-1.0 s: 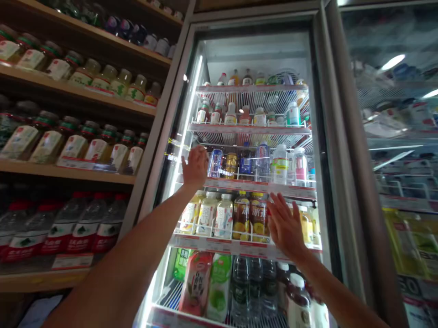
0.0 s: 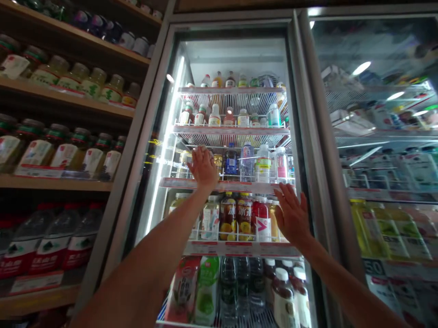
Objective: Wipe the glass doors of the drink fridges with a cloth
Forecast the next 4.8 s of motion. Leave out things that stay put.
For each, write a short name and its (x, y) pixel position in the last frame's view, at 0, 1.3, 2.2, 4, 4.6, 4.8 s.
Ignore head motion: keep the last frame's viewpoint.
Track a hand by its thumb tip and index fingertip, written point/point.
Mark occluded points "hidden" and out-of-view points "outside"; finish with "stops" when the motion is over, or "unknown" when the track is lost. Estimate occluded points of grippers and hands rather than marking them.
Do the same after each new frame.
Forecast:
small beige cloth: (205, 156) (258, 175) (253, 179) (252, 220) (247, 209) (262, 208)
left hand: (215, 161)/(214, 151) (259, 185)/(257, 164) (225, 199)/(218, 181) (222, 316)/(237, 280) (215, 244)/(213, 223) (216, 245)/(213, 224)
right hand: (278, 205)/(273, 189) (268, 194)/(262, 177) (259, 189)/(255, 174) (259, 229)/(254, 211) (250, 226)/(245, 208) (261, 223)/(259, 205)

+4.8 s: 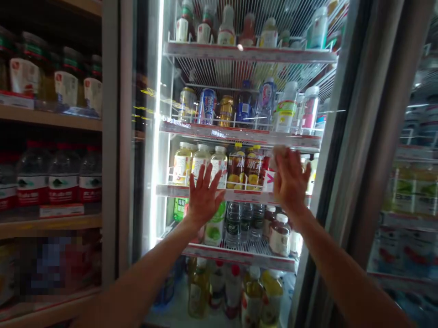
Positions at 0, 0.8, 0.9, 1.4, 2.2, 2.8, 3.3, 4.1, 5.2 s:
small beige cloth: (281, 157) (276, 199) (314, 173) (304, 189) (312, 203) (244, 213) (237, 215) (209, 220) (202, 211)
right hand: (275, 172)/(277, 153) (288, 205)/(282, 190) (302, 198)/(307, 182) (297, 214)/(302, 198) (306, 227)/(312, 214) (259, 221)/(250, 206) (245, 232)/(233, 219) (218, 244)/(204, 233) (216, 217)/(201, 205)

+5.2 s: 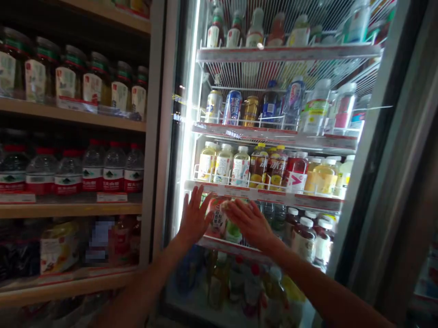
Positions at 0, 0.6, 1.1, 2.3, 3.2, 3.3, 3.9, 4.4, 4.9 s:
small beige cloth: (229, 206) (304, 159) (277, 155) (314, 148) (281, 135) (321, 118) (297, 109) (279, 130) (283, 138)
left hand: (211, 209)/(212, 193) (235, 171)/(234, 152) (235, 171)/(235, 152) unknown
right hand: (242, 212)/(230, 200) (292, 177)/(302, 156) (284, 171)/(289, 149) (312, 166)/(318, 144) (304, 144)/(299, 121) (317, 136)/(319, 110) (298, 129)/(296, 103) (293, 142)/(285, 121) (287, 152)/(301, 126)

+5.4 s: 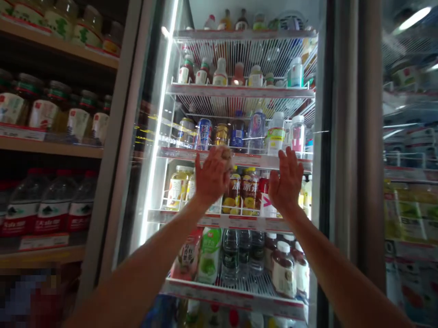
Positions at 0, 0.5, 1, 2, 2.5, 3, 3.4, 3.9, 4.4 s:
small beige cloth: (224, 159) (228, 177) (194, 171) (194, 174) (185, 178) (157, 177) (171, 173) (196, 162) (206, 154)
left hand: (227, 170)/(228, 162) (230, 189)/(233, 179) (212, 188)/(212, 177) (205, 182)/(205, 167) (197, 190)/(199, 176) (176, 185)/(174, 172) (179, 182)/(179, 170) (200, 170)/(202, 157) (215, 167)/(218, 154)
right hand: (271, 172)/(279, 150) (274, 174)/(280, 151) (268, 175)/(268, 158) (267, 175)/(268, 158) (266, 176)/(268, 159) stops

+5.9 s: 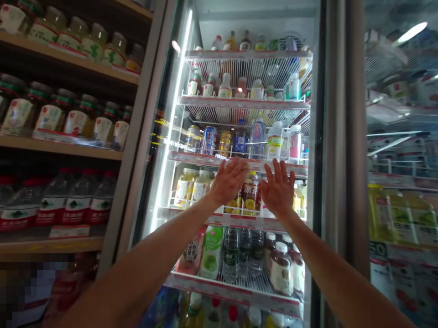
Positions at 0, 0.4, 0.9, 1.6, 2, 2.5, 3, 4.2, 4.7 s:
small beige cloth: (241, 168) (224, 176) (219, 190) (178, 200) (197, 203) (190, 181) (223, 174) (223, 143) (222, 136)
left hand: (236, 176)/(243, 166) (225, 188)/(230, 177) (219, 201)/(224, 190) (196, 212)/(198, 199) (200, 212)/(203, 200) (207, 192)/(207, 178) (230, 190)/(235, 178) (235, 160)/(238, 149) (231, 145)/(233, 134)
right hand: (262, 180)/(264, 163) (262, 180)/(265, 165) (262, 185)/(264, 168) (270, 199)/(270, 182) (270, 200)/(271, 183) (269, 200)/(271, 182) (271, 201)/(272, 184) (271, 204)/(273, 186) (273, 186)/(273, 168)

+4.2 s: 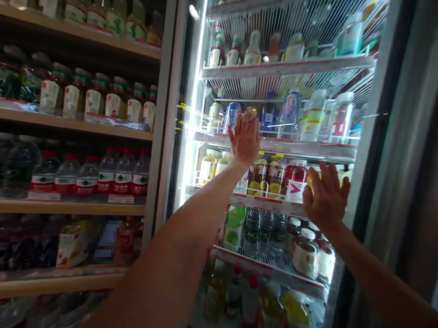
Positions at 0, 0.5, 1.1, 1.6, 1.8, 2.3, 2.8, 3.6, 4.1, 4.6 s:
small beige cloth: (251, 118) (249, 110) (245, 104) (185, 112) (213, 110) (222, 106) (277, 118) (371, 105) (281, 122) (275, 141)
left hand: (264, 137)/(268, 125) (260, 120)/(262, 107) (241, 111)/(244, 100) (201, 115)/(200, 106) (219, 121)/(219, 110) (236, 115)/(235, 102) (274, 130)/(276, 102) (243, 149)/(239, 128) stops
right hand: (305, 187)/(310, 167) (309, 167)/(313, 146) (309, 147)/(313, 124) (309, 147)/(312, 127) (309, 147)/(313, 126) (310, 147)/(313, 126) (308, 147)/(305, 125) (340, 123)/(346, 107) (295, 132)/(290, 119) (278, 156)/(270, 144)

